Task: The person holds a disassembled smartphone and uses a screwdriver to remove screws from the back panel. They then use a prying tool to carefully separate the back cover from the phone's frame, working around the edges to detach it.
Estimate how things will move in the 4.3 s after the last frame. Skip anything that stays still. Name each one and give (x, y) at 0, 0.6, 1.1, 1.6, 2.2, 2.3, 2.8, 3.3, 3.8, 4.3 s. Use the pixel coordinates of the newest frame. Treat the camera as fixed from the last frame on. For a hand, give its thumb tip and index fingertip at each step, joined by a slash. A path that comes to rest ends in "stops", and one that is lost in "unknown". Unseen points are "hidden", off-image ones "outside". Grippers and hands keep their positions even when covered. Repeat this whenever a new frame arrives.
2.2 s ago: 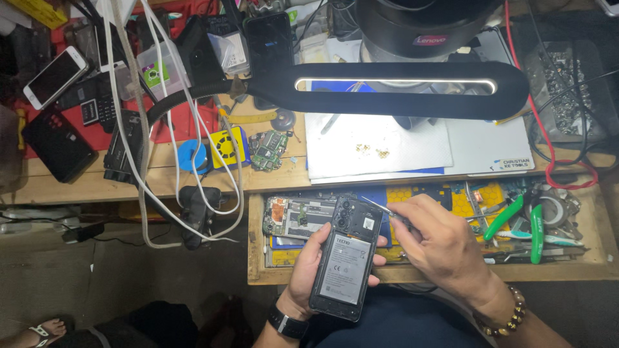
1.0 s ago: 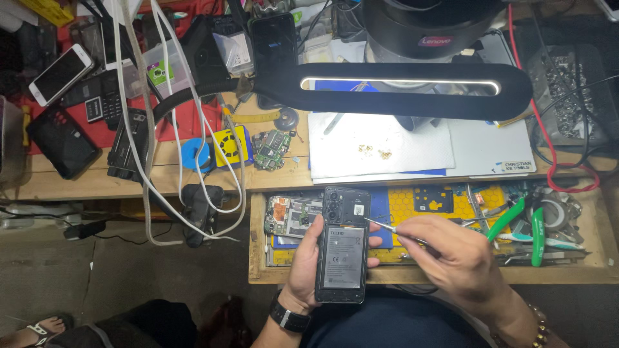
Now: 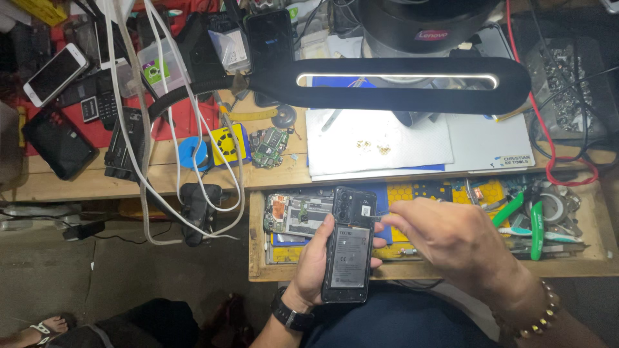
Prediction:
slim silver prying tool: (395, 221) (393, 221) (399, 222) (408, 227) (406, 229) (406, 229) (404, 231) (409, 223) (405, 212) (401, 215)
right hand: (394, 225)/(388, 213) (396, 234)/(388, 213) (398, 233)/(395, 213) (417, 241)/(414, 226) (410, 241)/(410, 228) (410, 245)/(406, 232) (405, 240)/(404, 223) (412, 236)/(410, 222) (400, 221)/(401, 206) (398, 228)/(400, 214)

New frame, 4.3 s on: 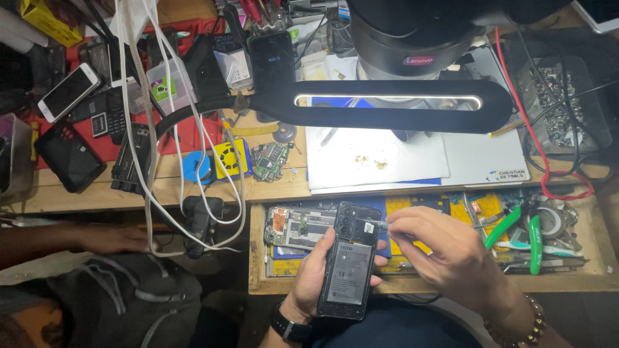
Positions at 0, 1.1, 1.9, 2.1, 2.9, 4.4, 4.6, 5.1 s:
slim silver prying tool: (397, 228) (394, 228) (399, 227) (401, 231) (388, 245) (381, 243) (383, 243) (429, 233)
right hand: (393, 241)/(395, 227) (392, 234)/(390, 220) (399, 241)/(398, 221) (398, 242)/(394, 226) (389, 260)/(385, 244) (393, 262)/(378, 238) (392, 262)/(383, 238) (428, 236)/(426, 225)

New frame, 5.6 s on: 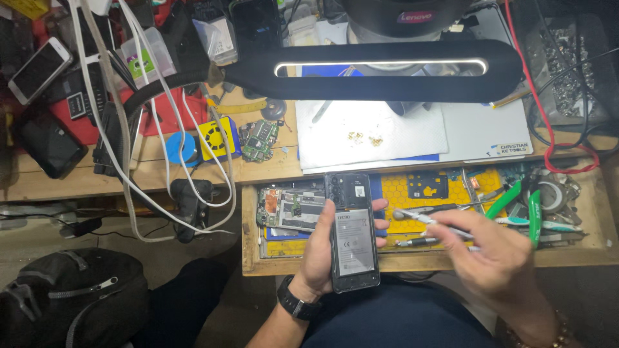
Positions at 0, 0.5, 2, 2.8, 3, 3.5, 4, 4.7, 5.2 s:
black smartphone with exposed battery: (352, 233) (335, 206) (338, 257) stops
slim silver prying tool: (440, 225) (432, 235) (401, 221) (403, 220) (408, 215) (406, 213) (401, 218) (400, 218) (405, 219)
left hand: (325, 200)/(376, 198) (284, 198)/(340, 167) (321, 204)/(351, 185) (323, 205)/(352, 188) (325, 205)/(354, 189) (330, 209)/(360, 193) (332, 208)/(362, 196) (330, 207)/(360, 194) (326, 207)/(358, 192)
right hand: (436, 232)/(436, 218) (409, 240)/(400, 223) (407, 236)/(403, 223) (404, 228)/(408, 218) (403, 218)/(409, 209) (404, 226)/(416, 221) (409, 222)/(405, 208) (408, 227)/(401, 209) (411, 232)/(401, 211)

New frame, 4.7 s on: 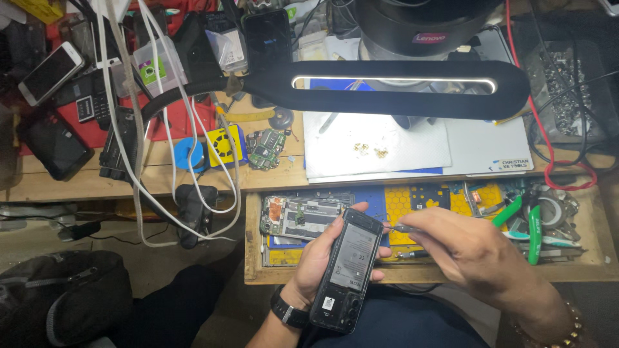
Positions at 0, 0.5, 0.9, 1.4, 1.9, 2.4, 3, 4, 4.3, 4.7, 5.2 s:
slim silver prying tool: (406, 229) (411, 230) (408, 225) (405, 236) (396, 230) (399, 229) (404, 229) (391, 229) (390, 229) (384, 229) (384, 229)
left hand: (335, 217)/(365, 204) (332, 217)/(363, 202) (326, 214)/(370, 210) (325, 214)/(369, 211) (330, 214)/(371, 211) (329, 215)/(370, 211) (328, 215)/(371, 212) (330, 214)/(375, 218) stops
right hand: (413, 238)/(407, 220) (417, 243)/(408, 222) (421, 243)/(419, 228) (408, 252)/(406, 235) (415, 251)/(393, 233) (410, 245)/(397, 228) (406, 238)/(400, 219) (395, 242)/(393, 228) (392, 242)/(389, 228) (393, 249)/(386, 234) (393, 249)/(387, 235)

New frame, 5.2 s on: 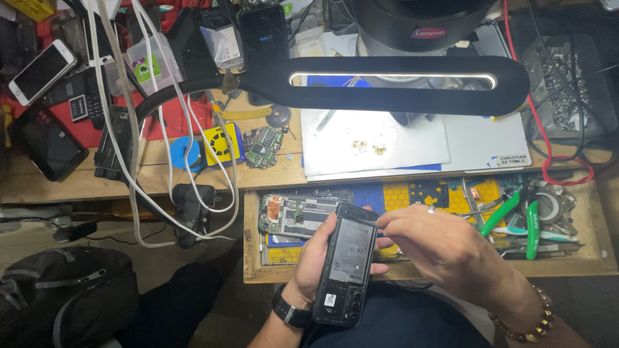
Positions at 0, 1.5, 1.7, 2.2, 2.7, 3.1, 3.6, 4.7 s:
slim silver prying tool: (383, 226) (391, 224) (389, 228) (394, 221) (404, 223) (400, 223) (379, 222) (375, 221)
left hand: (329, 212)/(375, 217) (335, 216)/(375, 215) (334, 216)/(374, 216) (335, 214)/(376, 216) (333, 213)/(375, 214) (334, 214)/(366, 199) (335, 213)/(366, 198) (333, 210)/(371, 202)
right hand: (393, 246)/(386, 233) (397, 228)/(405, 211) (399, 241)/(387, 229) (389, 235)/(387, 214) (409, 230)/(408, 217) (402, 238)/(402, 225) (388, 248)/(379, 230) (399, 248)/(382, 224)

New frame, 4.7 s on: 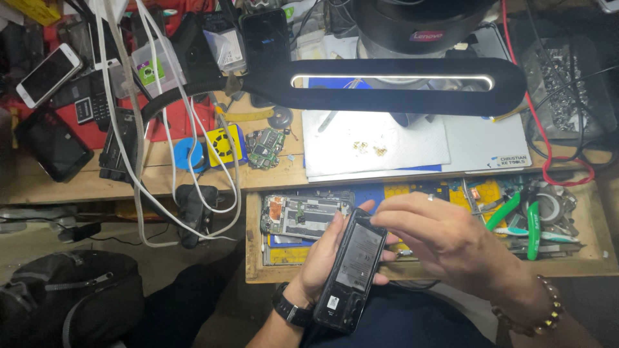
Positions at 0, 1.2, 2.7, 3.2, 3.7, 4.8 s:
slim silver prying tool: (375, 220) (394, 215) (390, 213) (396, 220) (408, 193) hidden
left hand: (334, 210)/(372, 202) (345, 217)/(373, 204) (347, 217)/(374, 205) (346, 217)/(374, 205) (345, 217)/(373, 204) (338, 217)/(366, 202)
right hand: (400, 247)/(382, 223) (403, 230)/(398, 214) (405, 240)/(387, 222) (396, 234)/(386, 210) (421, 219)/(415, 201) (390, 215)/(387, 202)

